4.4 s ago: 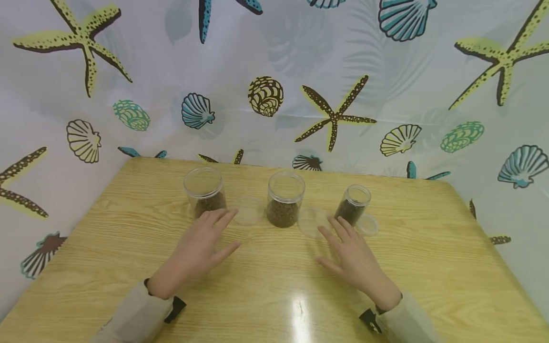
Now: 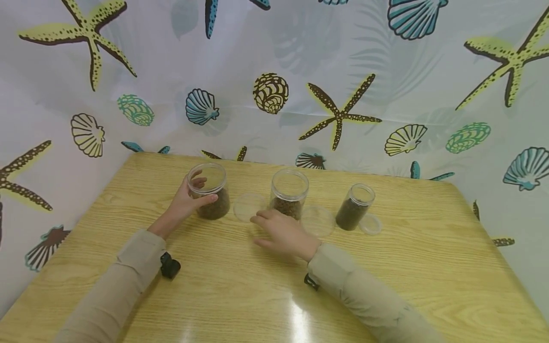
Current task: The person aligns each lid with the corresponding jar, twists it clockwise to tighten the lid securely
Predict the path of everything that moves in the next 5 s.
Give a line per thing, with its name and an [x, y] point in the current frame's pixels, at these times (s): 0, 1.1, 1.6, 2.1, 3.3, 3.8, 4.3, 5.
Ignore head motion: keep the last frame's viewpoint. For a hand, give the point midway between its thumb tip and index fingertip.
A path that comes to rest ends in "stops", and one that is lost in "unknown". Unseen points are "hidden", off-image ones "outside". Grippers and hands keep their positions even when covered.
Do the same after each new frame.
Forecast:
large clear jar of dark contents: [210, 191] [210, 192] [210, 191] [210, 191] [208, 195] [209, 200] [211, 204] [213, 210]
large clear plastic lid: [250, 206] [245, 208] [243, 210] [241, 216] [243, 225] [247, 229] [250, 233] [254, 237]
left hand: [213, 181] [213, 181] [213, 181] [213, 182] [213, 185] [213, 189] [215, 195] [218, 200]
right hand: [255, 226] [241, 209] [238, 208] [235, 214] [236, 223] [241, 226] [243, 230] [246, 234]

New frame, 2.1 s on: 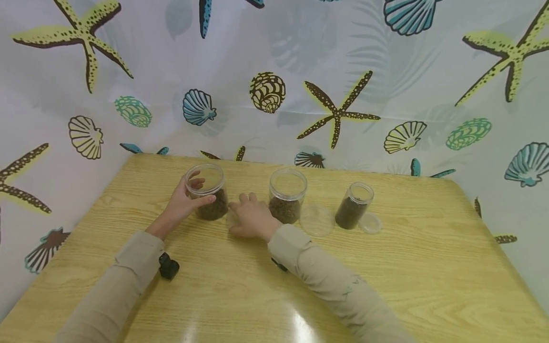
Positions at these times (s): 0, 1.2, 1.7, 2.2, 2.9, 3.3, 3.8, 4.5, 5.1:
large clear jar of dark contents: [208, 191] [206, 196] [207, 201] [209, 204] [211, 210] [213, 213] [215, 218] [222, 225] [229, 228]
large clear plastic lid: [239, 216] [241, 225] [245, 229] [248, 233] [252, 237] [255, 239] [261, 239] [267, 240] [271, 237]
left hand: [211, 182] [211, 186] [211, 190] [213, 195] [216, 201] [218, 204] [220, 207] [228, 214] [235, 217]
right hand: [233, 214] [234, 223] [239, 226] [241, 230] [244, 234] [246, 235] [252, 235] [257, 236] [260, 232]

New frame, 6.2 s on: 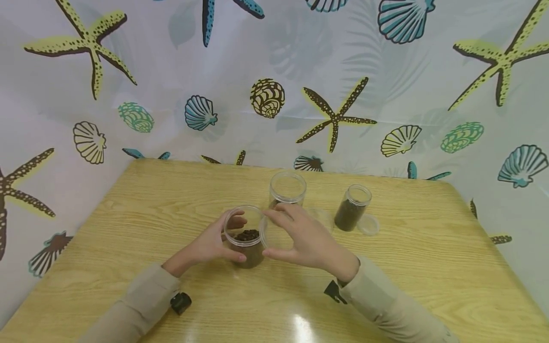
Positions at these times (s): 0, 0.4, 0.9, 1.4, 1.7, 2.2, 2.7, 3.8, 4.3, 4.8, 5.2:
large clear jar of dark contents: [245, 236] [250, 238] [252, 238] [255, 240] [256, 241] [258, 244] [260, 245] stops
large clear plastic lid: [276, 234] [279, 234] [281, 236] [283, 237] [282, 239] [279, 242] [279, 243] stops
left hand: [249, 230] [253, 231] [257, 233] [263, 236] [265, 237] [266, 239] [268, 241] stops
right hand: [266, 229] [268, 229] [270, 232] [271, 234] [271, 236] [269, 240] [269, 243] [267, 245] [267, 244] [269, 243] [270, 248]

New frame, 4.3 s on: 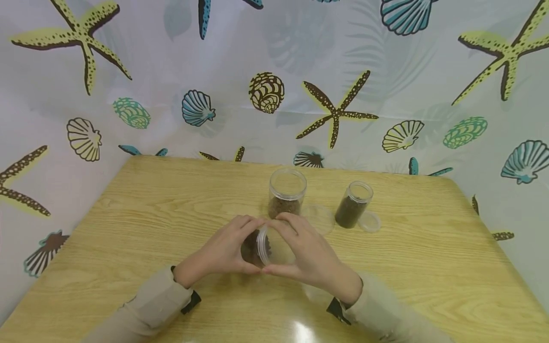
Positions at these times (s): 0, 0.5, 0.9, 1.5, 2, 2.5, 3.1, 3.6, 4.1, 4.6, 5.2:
right hand: [266, 243] [268, 242] [270, 247] [277, 251] [279, 251] [277, 250] [277, 246] [278, 242] [279, 248] stops

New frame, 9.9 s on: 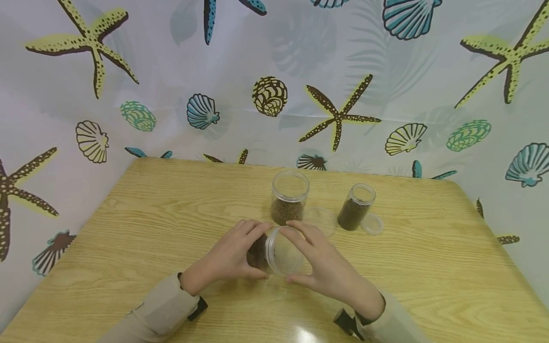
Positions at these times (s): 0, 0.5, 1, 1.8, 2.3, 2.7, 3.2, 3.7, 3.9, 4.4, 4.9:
right hand: [284, 251] [284, 250] [282, 245] [282, 244] [278, 251] [278, 249] [278, 245] [280, 242] [280, 242] [285, 237] [281, 254]

